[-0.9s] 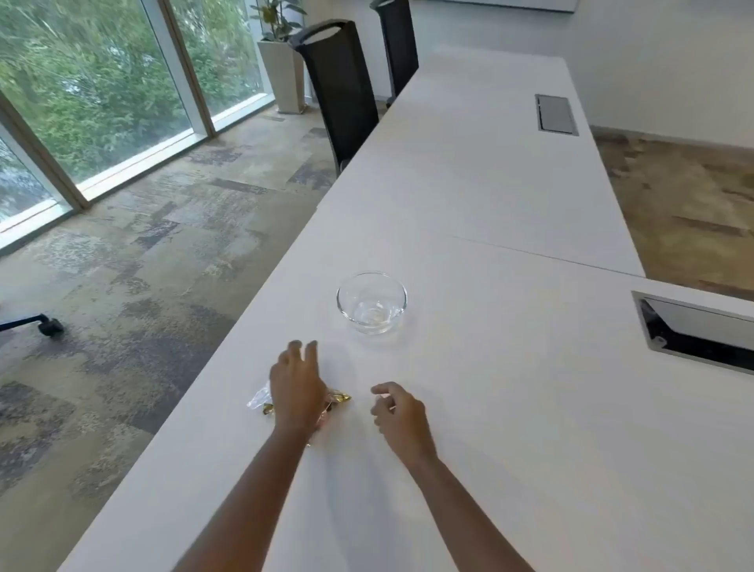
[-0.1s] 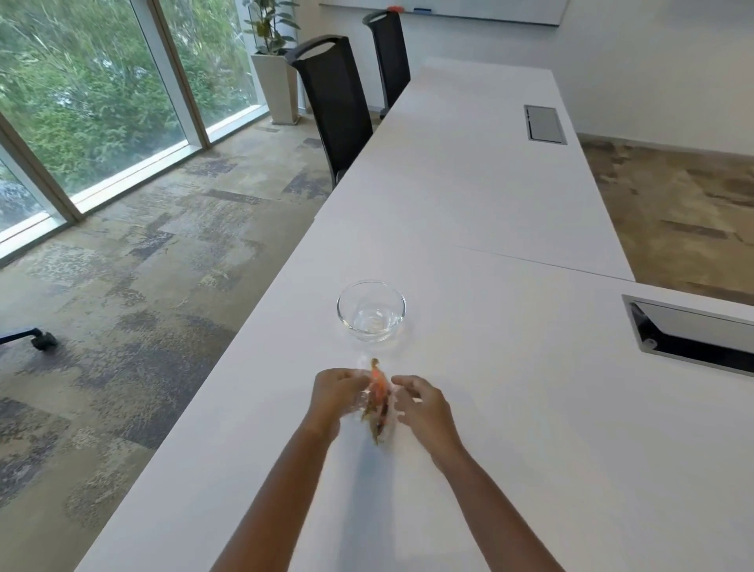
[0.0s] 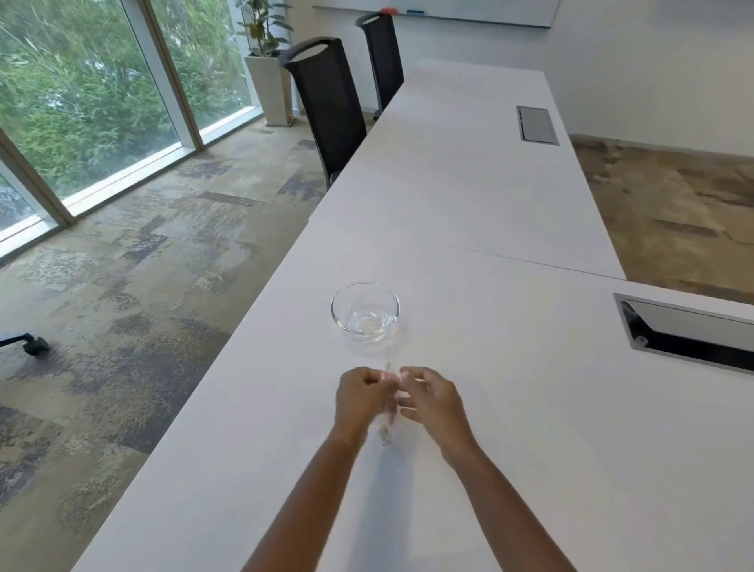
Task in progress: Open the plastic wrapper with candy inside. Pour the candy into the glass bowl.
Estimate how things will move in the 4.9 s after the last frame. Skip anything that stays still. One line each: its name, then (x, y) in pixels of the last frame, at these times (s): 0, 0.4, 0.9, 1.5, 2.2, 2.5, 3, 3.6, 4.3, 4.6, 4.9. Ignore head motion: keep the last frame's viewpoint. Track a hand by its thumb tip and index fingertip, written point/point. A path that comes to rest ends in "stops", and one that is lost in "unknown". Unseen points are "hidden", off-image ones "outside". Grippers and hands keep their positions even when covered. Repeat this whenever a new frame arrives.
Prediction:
clear plastic wrapper: (388, 407) (445, 414) (450, 414) (454, 423) (477, 433) (484, 411) (509, 397) (473, 370) (390, 298) (376, 288) (372, 280)
orange and gold wrapped candies: (388, 415) (440, 431) (443, 432) (447, 434) (470, 445) (468, 419) (493, 398) (476, 375) (387, 302) (368, 317) (367, 318)
left hand: (395, 384)/(397, 390) (452, 407)/(450, 400) (445, 402)/(446, 413) (448, 386)/(453, 403) (467, 400)/(471, 412) (459, 390)/(461, 402) (495, 370)/(493, 382) (439, 347)/(440, 360) (349, 328)/(342, 324) (348, 329)/(341, 321) (349, 330)/(339, 317)
right hand: (402, 377)/(396, 377) (455, 401)/(445, 405) (453, 406)/(444, 413) (459, 394)/(460, 402) (484, 404)/(477, 404) (514, 406)/(509, 410) (516, 394)/(476, 404) (493, 360)/(484, 361) (416, 270)/(397, 266) (389, 260)/(373, 259) (374, 262)/(362, 258)

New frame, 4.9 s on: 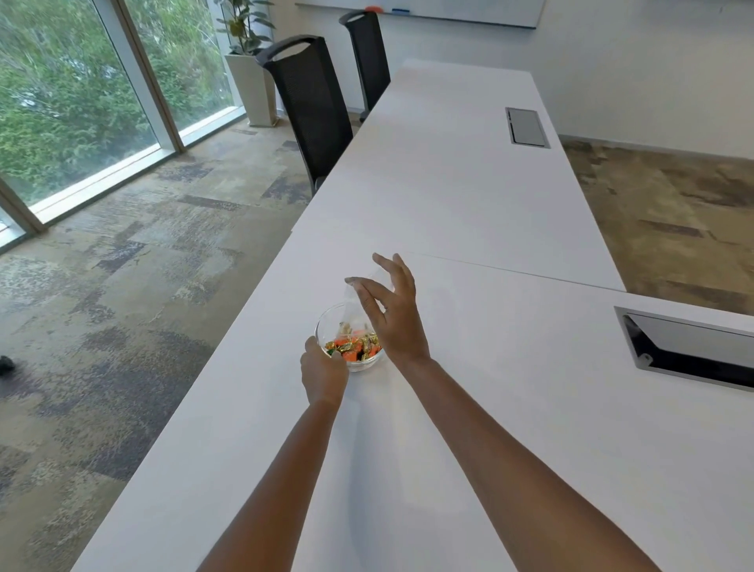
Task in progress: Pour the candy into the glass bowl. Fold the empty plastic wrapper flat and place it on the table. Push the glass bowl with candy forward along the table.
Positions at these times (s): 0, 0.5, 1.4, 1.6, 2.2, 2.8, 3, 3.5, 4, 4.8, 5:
clear plastic wrapper: (358, 310) (391, 308) (449, 401) (459, 402) (379, 447) (324, 455) (325, 457) (316, 460) stops
orange and gold wrapped candies: (353, 346) (353, 346) (353, 346) (353, 346) (353, 346) (353, 346) (353, 346) (353, 346) (353, 343) (439, 340) (486, 338)
glass bowl: (351, 337) (351, 337) (351, 337) (351, 337) (351, 337) (351, 337) (351, 337) (351, 337) (353, 338) (440, 330) (489, 330)
left hand: (334, 358)/(324, 342) (356, 358)/(329, 332) (404, 401)/(425, 419) (409, 404)/(422, 422) (335, 406)/(352, 411) (307, 417)/(298, 419) (311, 435)/(298, 402) (307, 373)/(284, 348) (310, 331)/(325, 337) (404, 318)/(404, 310) (450, 319)/(451, 310)
right hand: (361, 288)/(347, 282) (430, 307)/(415, 302) (477, 365)/(471, 373) (495, 371)/(485, 376) (397, 474)/(406, 446) (332, 492)/(332, 457) (330, 473)/(319, 445) (373, 382)/(383, 355) (388, 327)/(381, 330) (478, 335)/(473, 314) (528, 336)/(521, 314)

